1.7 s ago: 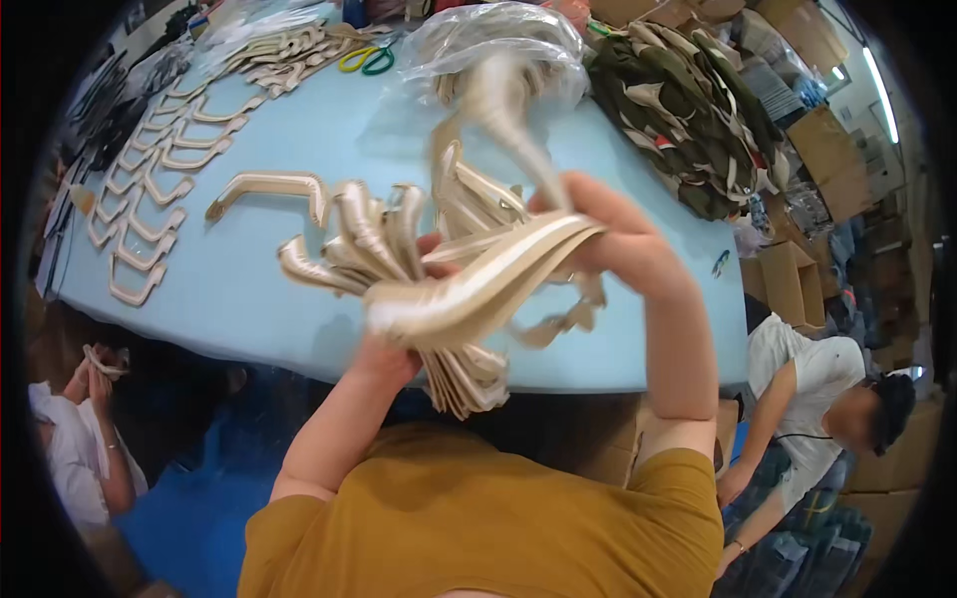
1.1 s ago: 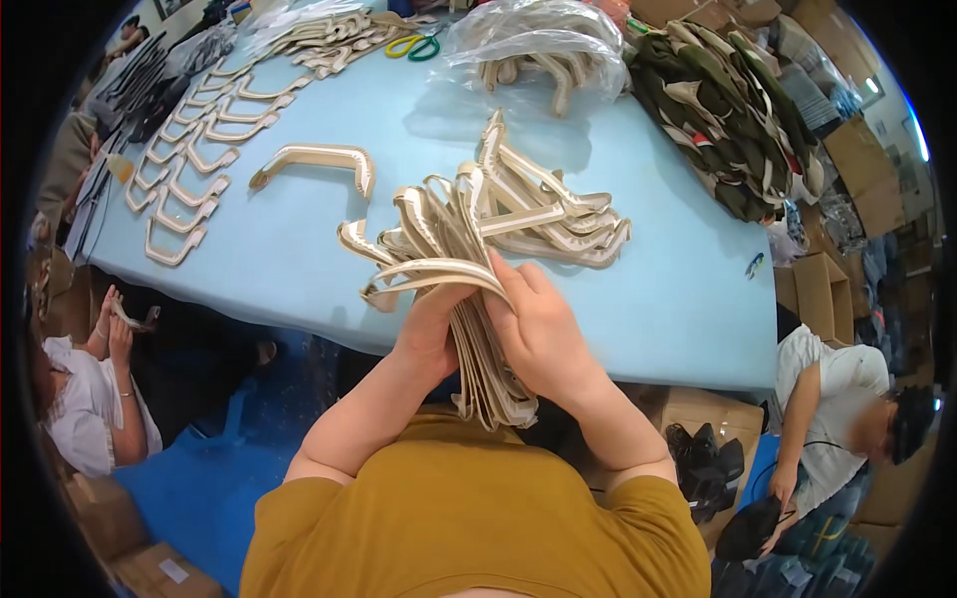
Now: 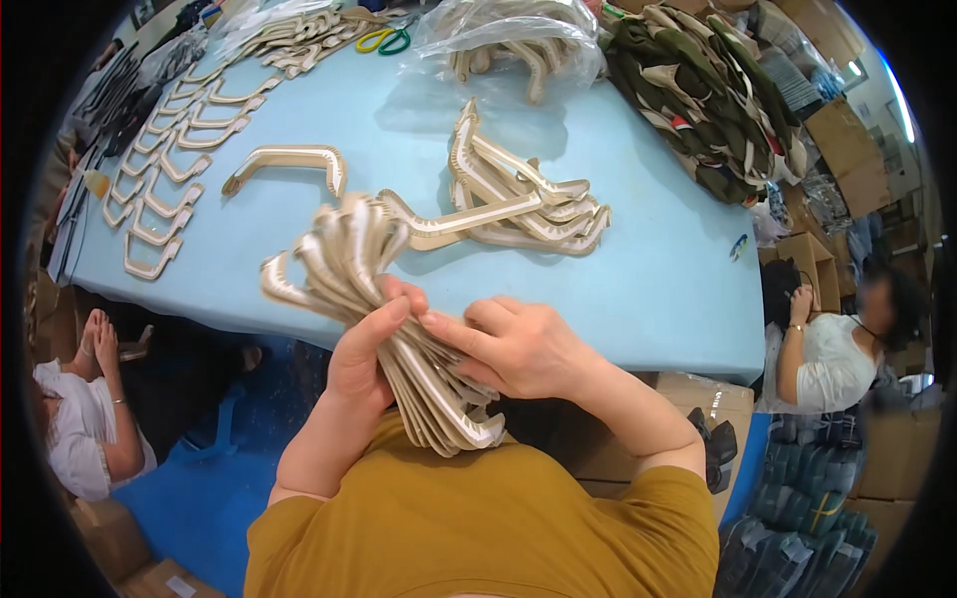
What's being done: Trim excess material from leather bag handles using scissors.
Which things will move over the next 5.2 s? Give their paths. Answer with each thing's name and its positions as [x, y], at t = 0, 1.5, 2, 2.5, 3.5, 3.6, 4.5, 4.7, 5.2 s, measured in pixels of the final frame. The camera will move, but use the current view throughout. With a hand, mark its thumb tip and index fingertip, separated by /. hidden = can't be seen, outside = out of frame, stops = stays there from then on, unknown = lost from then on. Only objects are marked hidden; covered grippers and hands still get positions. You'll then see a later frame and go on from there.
large bundle of beige bag handles: [392, 332] [360, 315] [365, 326] [359, 323] [350, 301] [353, 301] [364, 301] [357, 308] [345, 304]
beige bag handle with white lining: hidden [491, 137] [491, 137] [491, 137] [593, 157] [589, 158] [672, 114] [679, 138] [599, 149]
beige bag handle with white lining: hidden [529, 197] [490, 197] [503, 179] [531, 144] stops
left hand: [392, 308]/[397, 295] [358, 287]/[372, 269] [368, 298]/[382, 279] [369, 298]/[382, 276] [359, 287]/[374, 268] [364, 288]/[379, 268] [368, 287]/[381, 266] [369, 294]/[383, 273] [351, 294]/[368, 270]
right hand: [472, 356]/[429, 321] [584, 130]/[590, 141] [524, 247]/[505, 187] [522, 239]/[537, 203] [602, 180]/[608, 169] [587, 175]/[592, 156] [675, 130]/[684, 128] [649, 125]/[655, 130] [586, 131]/[587, 131]

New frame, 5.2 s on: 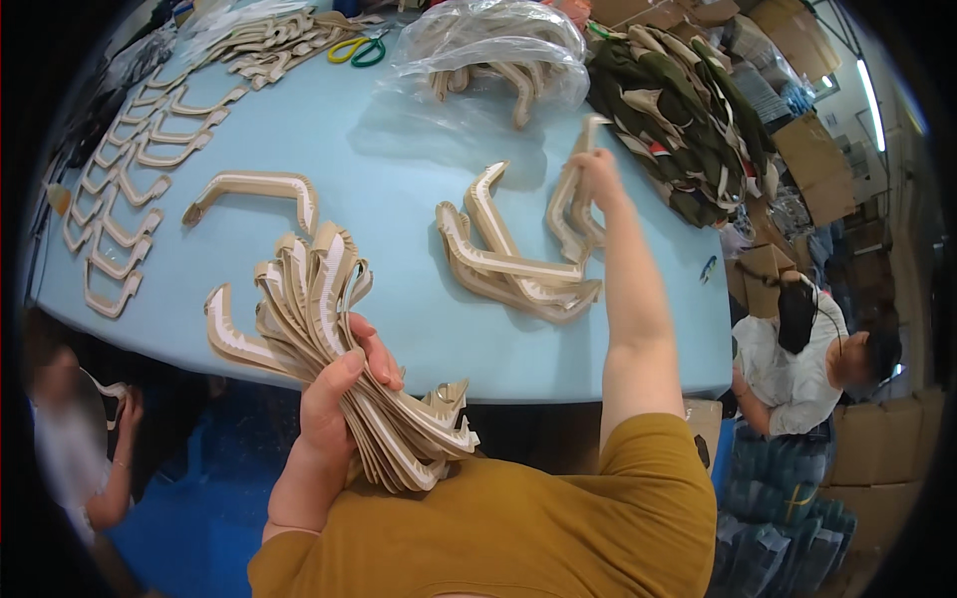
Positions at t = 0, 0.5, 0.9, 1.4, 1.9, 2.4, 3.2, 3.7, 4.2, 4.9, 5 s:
large bundle of beige bag handles: [344, 366] [344, 397] [348, 388] [344, 385] [358, 377] [385, 345] [491, 330] [522, 404] [542, 420] [601, 264] [594, 220]
small stack of beige bag handles: [508, 268] [508, 268] [508, 268] [508, 268] [484, 330] [601, 311] hidden hidden hidden hidden hidden
beige bag handle with white lining: [586, 179] [613, 182] [528, 277] [612, 144] hidden hidden hidden hidden hidden hidden hidden
beige bag handle with white lining: [559, 206] [626, 214] [550, 311] [535, 320] hidden hidden hidden hidden hidden hidden hidden
left hand: [352, 358]/[365, 327] [352, 385]/[365, 347] [353, 374]/[363, 338] [347, 367]/[358, 332] [355, 359]/[371, 327] [430, 337]/[434, 303] [535, 317]/[541, 279] [539, 410]/[549, 397] [560, 430]/[554, 409] [513, 154]/[482, 119] [473, 90]/[465, 36]
right hand: [573, 159]/[573, 158] [603, 208]/[588, 190] [520, 279]/[522, 244] [607, 172]/[616, 188] [462, 354]/[476, 314] [589, 314]/[582, 303] [504, 373]/[529, 317] [528, 428]/[513, 342] [574, 431]/[518, 372] [637, 232]/[609, 209] [616, 198]/[595, 186]

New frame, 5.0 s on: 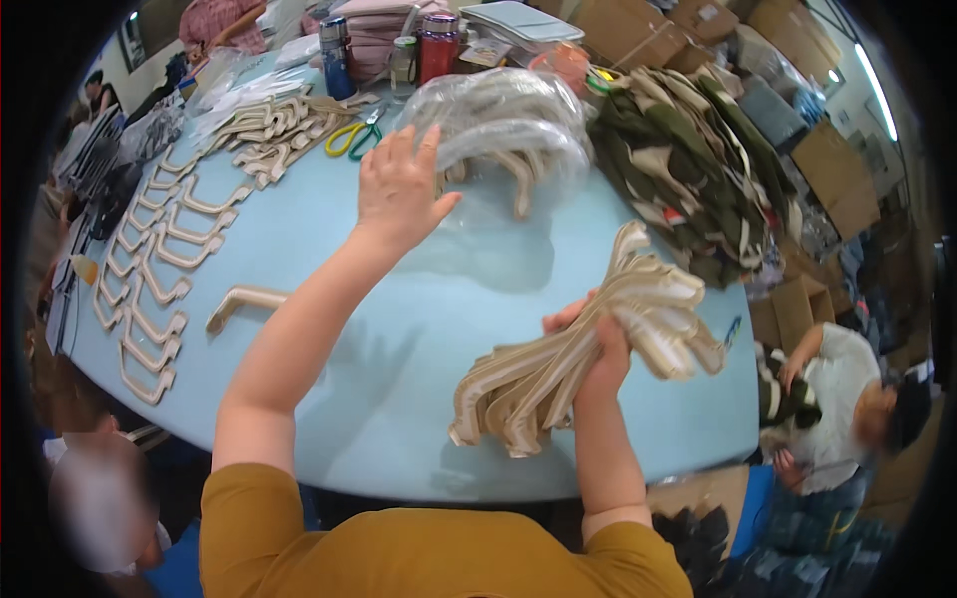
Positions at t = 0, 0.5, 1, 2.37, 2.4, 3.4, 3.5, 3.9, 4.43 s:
large bundle of beige bag handles: [586, 336] [484, 227] [476, 180] [521, 145] [531, 148] hidden hidden hidden hidden
clear plastic bag of handles: [496, 138] [511, 107] [518, 86] [524, 97] [532, 98] outside outside [512, 36] [487, 123]
left hand: [456, 196]/[437, 137] [486, 87]/[469, 70] [439, 121]/[461, 82] [452, 33]/[461, 37] [471, 29]/[479, 32] unknown
right hand: [607, 313]/[588, 295] [476, 201]/[455, 204] [524, 114]/[501, 119] [495, 81]/[486, 87] [501, 79]/[491, 82] outside outside [664, 54]/[669, 73] [661, 150]/[648, 175]

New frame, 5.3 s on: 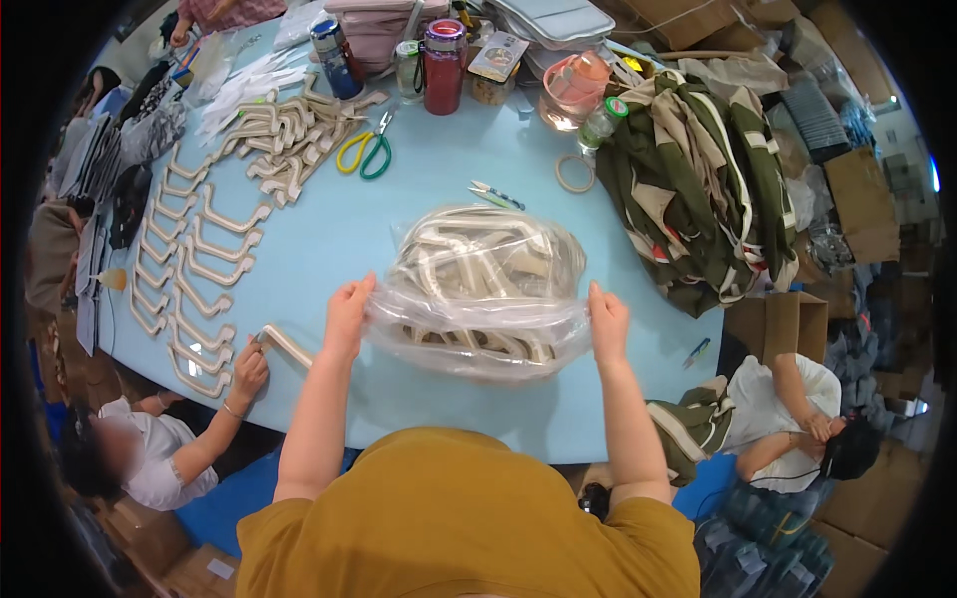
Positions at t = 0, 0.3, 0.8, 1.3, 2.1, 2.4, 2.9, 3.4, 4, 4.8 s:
clear plastic bag of handles: [481, 292] [480, 303] [495, 193] [505, 179] [495, 178] stops
folded blue face mask: hidden hidden hidden hidden hidden hidden hidden hidden [534, 71] [448, 303]
left hand: [369, 279]/[372, 287] [390, 280]/[413, 285] [415, 162]/[424, 164] [430, 147]/[436, 150] [418, 393]/[419, 374] [372, 282]/[370, 262] [384, 233]/[386, 215] [374, 248]/[376, 235] [377, 257]/[380, 245] [446, 288]/[466, 286]
right hand: [590, 289]/[590, 311] [571, 290]/[556, 288] [592, 192]/[570, 188] [591, 181]/[574, 177] [536, 347]/[541, 363] [568, 145]/[570, 144] [525, 110]/[527, 108] [519, 111]/[521, 115] [553, 75]/[549, 83] [537, 374]/[519, 374]

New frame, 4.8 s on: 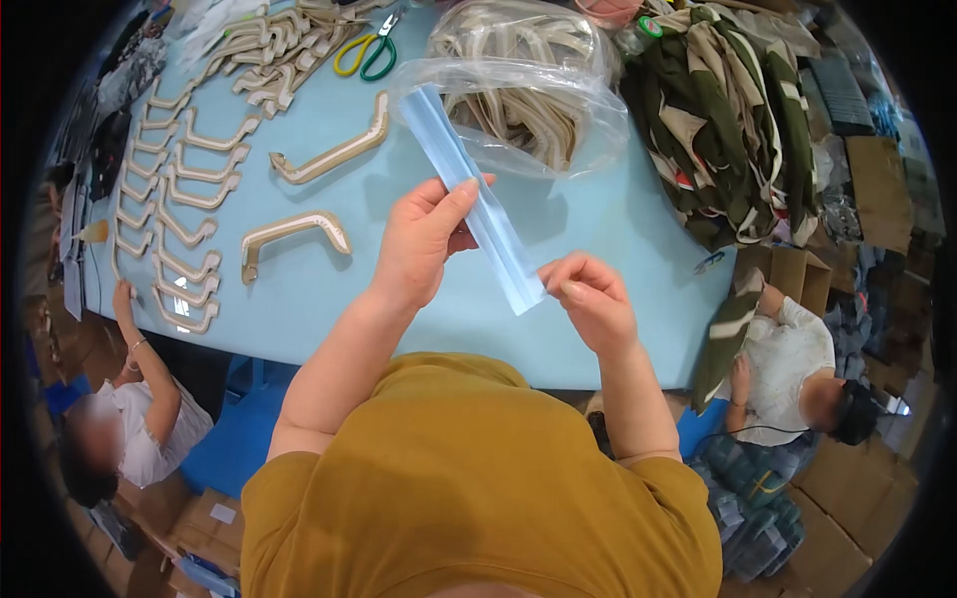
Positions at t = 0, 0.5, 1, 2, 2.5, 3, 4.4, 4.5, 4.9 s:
folded blue face mask: [471, 202] [489, 268] [553, 307] [549, 307] [515, 261] [530, 132] hidden hidden hidden
left hand: [470, 184]/[491, 184] [495, 274]/[507, 258] [506, 357]/[528, 346] [489, 348]/[492, 337] [469, 294]/[460, 282] [428, 241]/[431, 236] [409, 292]/[407, 290] [382, 293]/[380, 292] [317, 281]/[312, 273]
right hand: [571, 290]/[549, 288] [541, 296]/[540, 290] [626, 259]/[629, 237] [628, 264]/[644, 244] [596, 262]/[603, 241] [556, 185]/[544, 203] [475, 329]/[486, 339] [475, 328]/[489, 339] [381, 220]/[370, 206]

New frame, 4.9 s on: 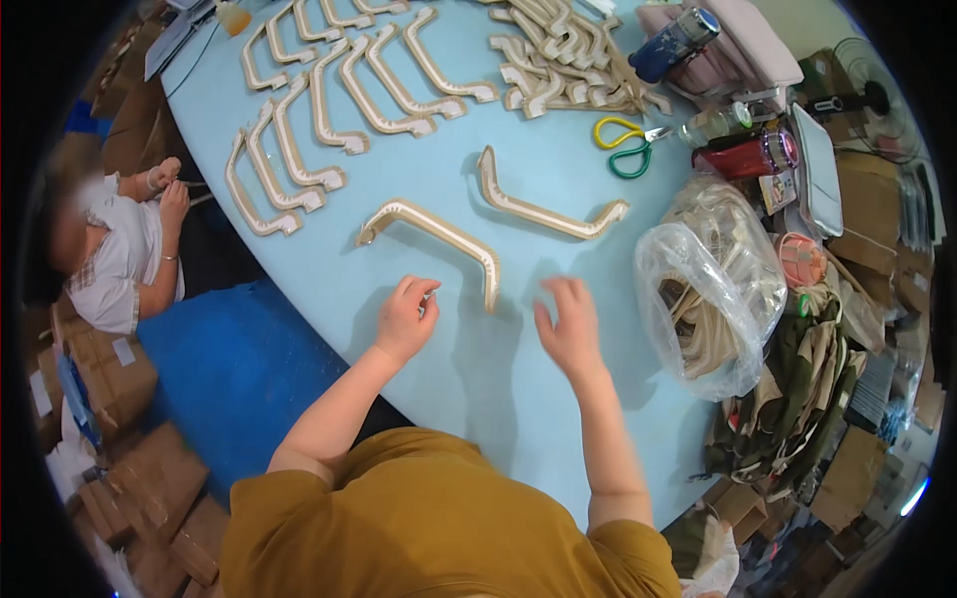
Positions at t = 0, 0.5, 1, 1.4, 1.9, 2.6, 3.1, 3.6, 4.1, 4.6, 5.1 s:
beige bag handle with metal ring: [441, 230] [441, 230] [441, 230] [441, 230] [441, 230] [460, 216] [466, 321] [443, 433] [397, 437] [316, 373] [306, 347]
beige bag handle with white stripe: [541, 215] [528, 223] stops
left hand: [434, 300]/[437, 289] [423, 264]/[435, 245] [429, 320]/[441, 300] [384, 354]/[398, 326] [381, 348]/[395, 327] [375, 233]/[358, 213] [382, 298]/[376, 301] [389, 450]/[396, 462] [357, 452]/[373, 452] [305, 361]/[303, 364] [298, 341]/[301, 346]
right hand: [545, 308]/[547, 289] [539, 244]/[537, 223] [547, 328]/[550, 306] [523, 434]/[525, 408] [530, 427]/[534, 406] [573, 413]/[577, 406] [567, 417]/[570, 411] [437, 452]/[452, 441] [406, 458]/[402, 466] [568, 231]/[575, 227] [645, 143]/[667, 143]

